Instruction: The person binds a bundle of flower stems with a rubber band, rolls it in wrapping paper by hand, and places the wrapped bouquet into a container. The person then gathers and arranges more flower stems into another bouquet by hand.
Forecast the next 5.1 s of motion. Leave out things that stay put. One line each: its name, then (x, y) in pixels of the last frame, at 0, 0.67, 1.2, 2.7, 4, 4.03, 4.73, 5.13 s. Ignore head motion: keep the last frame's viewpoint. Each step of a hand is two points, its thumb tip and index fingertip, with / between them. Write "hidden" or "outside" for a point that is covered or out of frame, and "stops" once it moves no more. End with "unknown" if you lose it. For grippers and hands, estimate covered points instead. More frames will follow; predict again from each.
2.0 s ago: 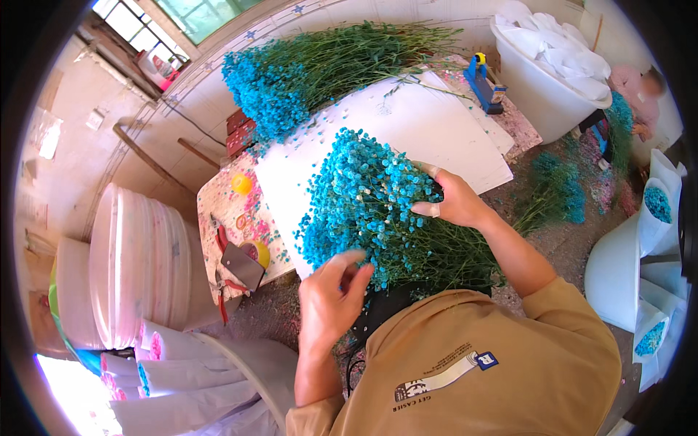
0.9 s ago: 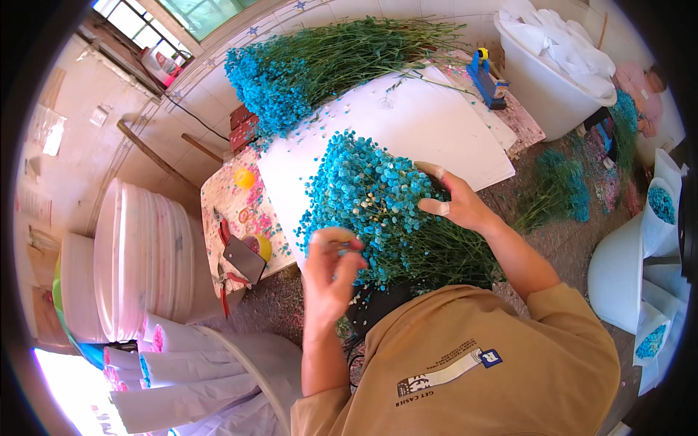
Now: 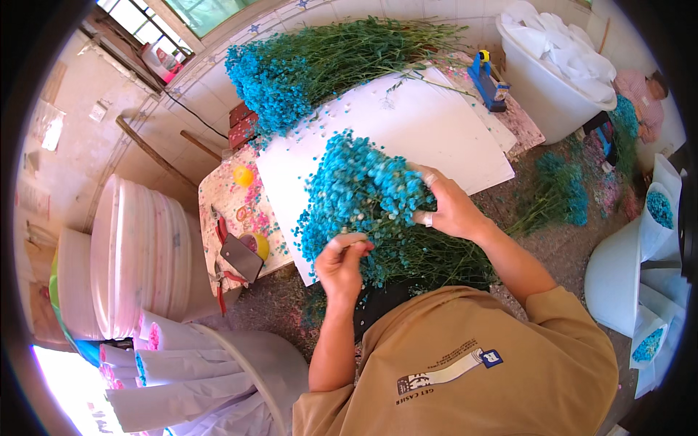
bunch of blue baby's breath flowers: (382, 214) (381, 215) (379, 217) (385, 221) (399, 219) (400, 218) (419, 208) (428, 207)
left hand: (359, 241)/(364, 241) (386, 214)/(385, 205) (356, 223)/(356, 220) (409, 309)/(408, 291) (393, 229)/(384, 207) (399, 231)/(392, 211) (384, 237)/(382, 209) (377, 240)/(378, 222)
right hand: (417, 211)/(415, 163) (415, 215)/(415, 166) (405, 222)/(401, 176) (430, 236)/(426, 204) (458, 205)/(451, 205) (458, 204)/(452, 204) (444, 226)/(438, 221) (454, 247)/(450, 241)

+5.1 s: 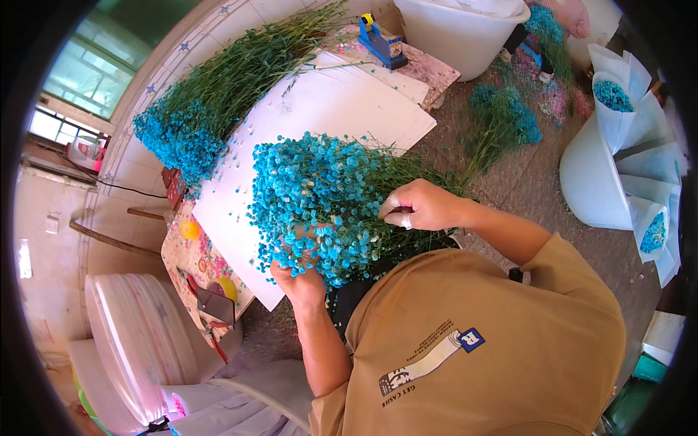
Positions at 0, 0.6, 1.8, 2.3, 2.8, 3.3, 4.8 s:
bunch of blue baby's breath flowers: (340, 198) (333, 200) (319, 222) (298, 228) (305, 228) (308, 226) (316, 219)
small blue flower sprig: (322, 246) (322, 252) (212, 372) hidden hidden hidden hidden
left hand: (309, 248)/(301, 231) (314, 247)/(320, 239) (212, 383)/(195, 370) (317, 279)/(283, 249) (325, 239)/(316, 225) (328, 244)/(321, 240) (296, 284)/(288, 266)
right hand: (391, 223)/(386, 218) (389, 208)/(394, 206) (377, 224)/(373, 217) (345, 235)/(333, 225) (363, 205)/(358, 201) (368, 206)/(363, 204) (363, 216)/(364, 212)

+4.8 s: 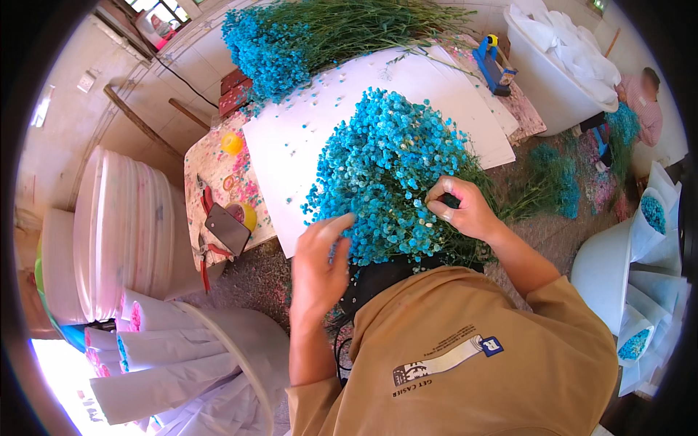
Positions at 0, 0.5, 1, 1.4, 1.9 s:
left hand: (345, 242)/(349, 220) (328, 213)/(332, 207) (358, 147)/(361, 149) (357, 141)/(359, 143) (402, 155)/(395, 145)
right hand: (433, 207)/(436, 204) (429, 214)/(429, 208) (416, 161)/(416, 144) (418, 151)/(419, 144) (417, 154)/(416, 149)

